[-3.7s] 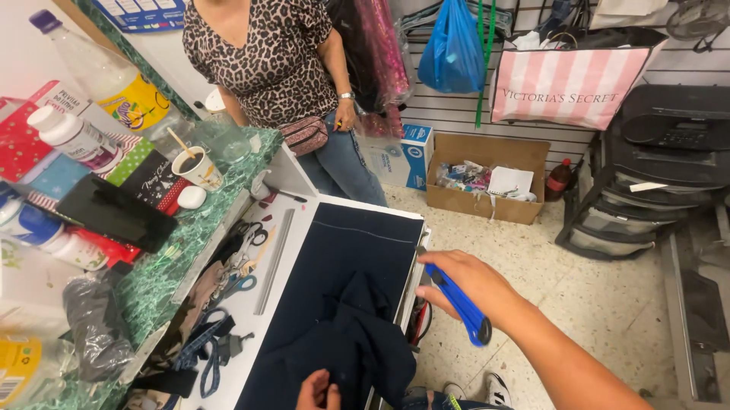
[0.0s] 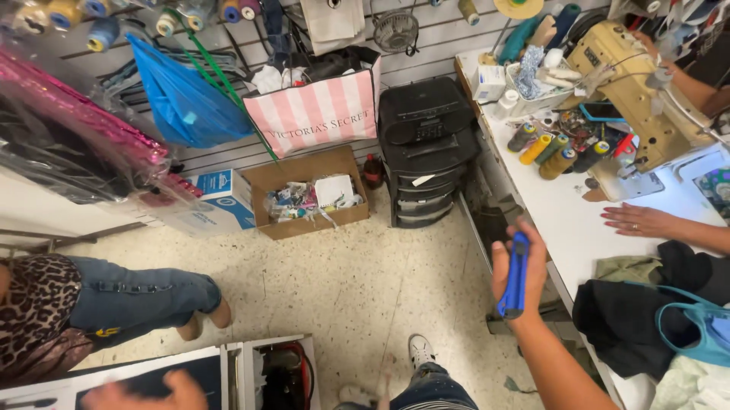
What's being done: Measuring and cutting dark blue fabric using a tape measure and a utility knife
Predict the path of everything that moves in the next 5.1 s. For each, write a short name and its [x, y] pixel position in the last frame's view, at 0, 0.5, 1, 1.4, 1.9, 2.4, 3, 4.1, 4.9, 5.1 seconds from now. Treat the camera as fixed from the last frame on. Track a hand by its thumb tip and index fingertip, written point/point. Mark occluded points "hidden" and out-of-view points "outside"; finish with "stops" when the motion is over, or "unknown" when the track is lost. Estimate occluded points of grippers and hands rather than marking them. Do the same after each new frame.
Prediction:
blue utility knife: [516, 273] [436, 400] outside outside outside outside outside outside outside outside
dark blue fabric garment: [154, 385] outside outside outside outside outside outside outside outside outside
left hand: [174, 382]/[112, 380] [163, 364]/[155, 351] [155, 396]/[149, 369] outside/[140, 404] outside outside outside outside outside outside
right hand: [500, 245]/[522, 223] [414, 380]/[420, 356] outside/[331, 408] outside outside outside outside outside outside outside

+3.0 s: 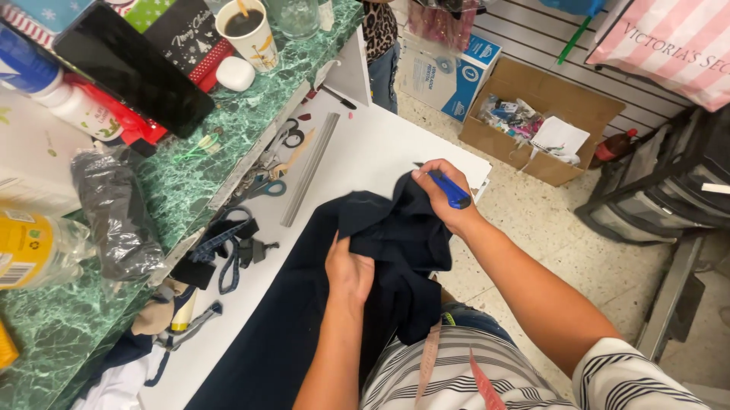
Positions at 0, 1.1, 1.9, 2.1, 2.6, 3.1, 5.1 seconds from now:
blue utility knife: [447, 188] [428, 262] [503, 285] [491, 278] [453, 260] [458, 259] [426, 233]
dark blue fabric garment: [302, 313] [288, 335] [291, 329] [283, 334] [267, 364] [261, 360] hidden
left hand: [354, 230]/[349, 216] [377, 227]/[390, 231] [351, 210]/[362, 200] [381, 225]/[387, 214] [383, 230]/[390, 225] [402, 233]/[396, 219] unknown
right hand: [414, 170]/[421, 169] [402, 235]/[414, 229] [468, 262]/[463, 260] [436, 261]/[422, 247] [401, 241]/[402, 231] [409, 244]/[405, 231] [401, 233]/[388, 223]

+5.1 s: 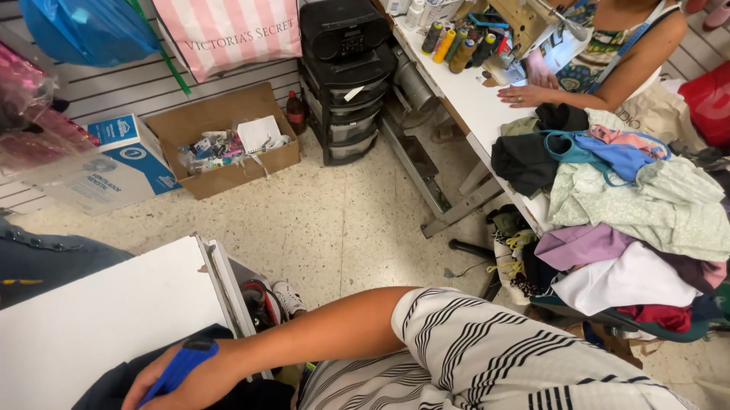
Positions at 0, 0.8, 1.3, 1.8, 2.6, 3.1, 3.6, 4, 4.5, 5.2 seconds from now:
blue utility knife: [178, 369] [165, 354] [178, 327] [169, 317] [119, 278] [64, 323] [63, 320] [76, 321] [84, 309] [152, 333]
right hand: outside outside [155, 394]/[146, 400] [147, 359]/[135, 368] [123, 326]/[117, 341] [80, 377]/[77, 391] [76, 369]/[81, 381] [105, 362]/[110, 374] [70, 355]/[78, 344] [138, 379]/[127, 370]

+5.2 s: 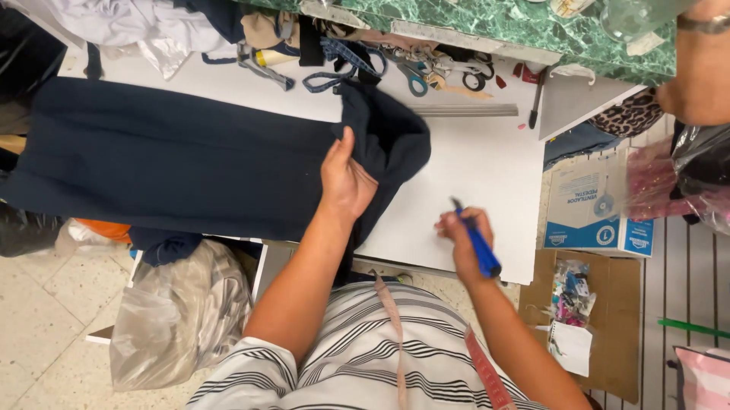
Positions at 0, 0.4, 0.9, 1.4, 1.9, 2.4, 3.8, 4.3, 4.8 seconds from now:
blue utility knife: [477, 241] [439, 181] [494, 225] [478, 271] [468, 273] [475, 252] [488, 249] [507, 248] [506, 271]
left hand: [350, 127]/[364, 122] [379, 205]/[390, 206] [300, 155]/[336, 140] [406, 181]/[413, 176] [424, 198]/[430, 182] [412, 238]/[425, 211] [426, 221]/[436, 209] [443, 243]/[456, 188] [431, 250]/[455, 191]
right hand: [451, 217]/[461, 213] [407, 186]/[423, 177] [460, 204]/[458, 206] [464, 247]/[457, 221] [440, 254]/[436, 234] [448, 241]/[438, 222] [461, 238]/[449, 218] [476, 232]/[466, 210] [472, 255]/[460, 233]

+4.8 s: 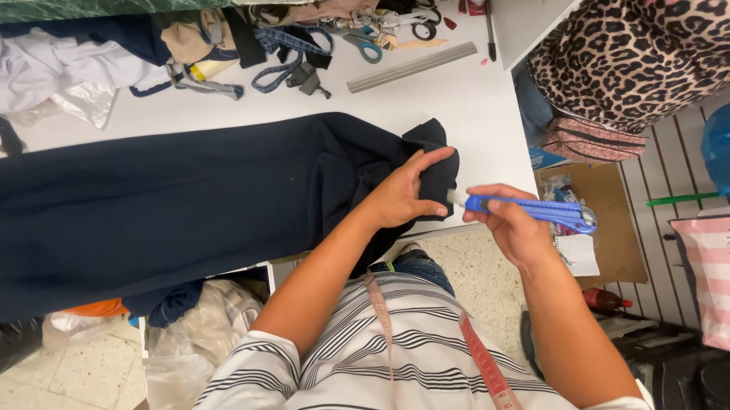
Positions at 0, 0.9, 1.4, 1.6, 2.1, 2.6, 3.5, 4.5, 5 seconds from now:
blue utility knife: [527, 210] [503, 188] [508, 211] [502, 201] [527, 183] [462, 169] [469, 165] [477, 228] [497, 230]
left hand: [447, 215]/[451, 150] [437, 193]/[437, 157] [433, 188]/[432, 136] [421, 188]/[431, 140] [436, 193]/[429, 137] [423, 180]/[402, 199] [420, 176]/[424, 197] [407, 181]/[413, 199] [398, 193]/[405, 210]
right hand: [490, 206]/[469, 189] [473, 184]/[454, 169] [474, 209]/[454, 196] [469, 200]/[450, 187] [488, 164]/[475, 167] [433, 152]/[457, 148] [443, 146]/[474, 138] [429, 197]/[437, 189] [448, 197]/[451, 189]

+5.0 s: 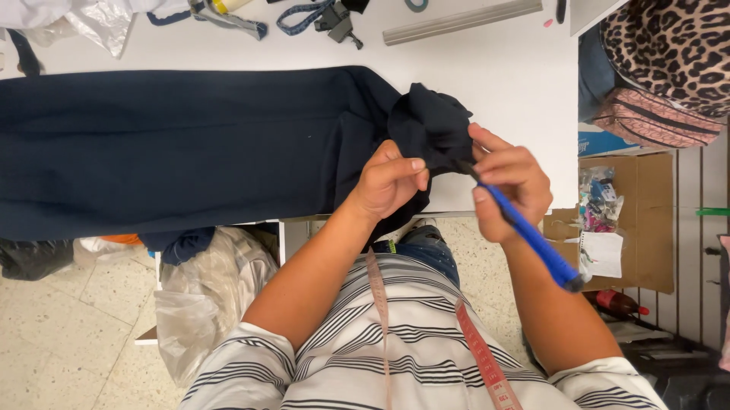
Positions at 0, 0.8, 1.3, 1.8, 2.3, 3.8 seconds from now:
blue utility knife: [525, 230] [509, 232] [479, 177] [517, 130] [384, 202] [548, 177]
dark blue fabric garment: [217, 150] [214, 156] [212, 154] [190, 166] [191, 153] [202, 139]
left hand: [420, 170]/[424, 189] [406, 186]/[414, 201] [380, 209]/[391, 208] [408, 124]/[414, 64] [346, 52]/[352, 50] [420, 189]/[404, 188]
right hand: [476, 184]/[480, 176] [455, 199]/[459, 190] [446, 153]/[460, 155] [451, 115]/[476, 82] [356, 173]/[397, 156] [473, 136]/[481, 121]

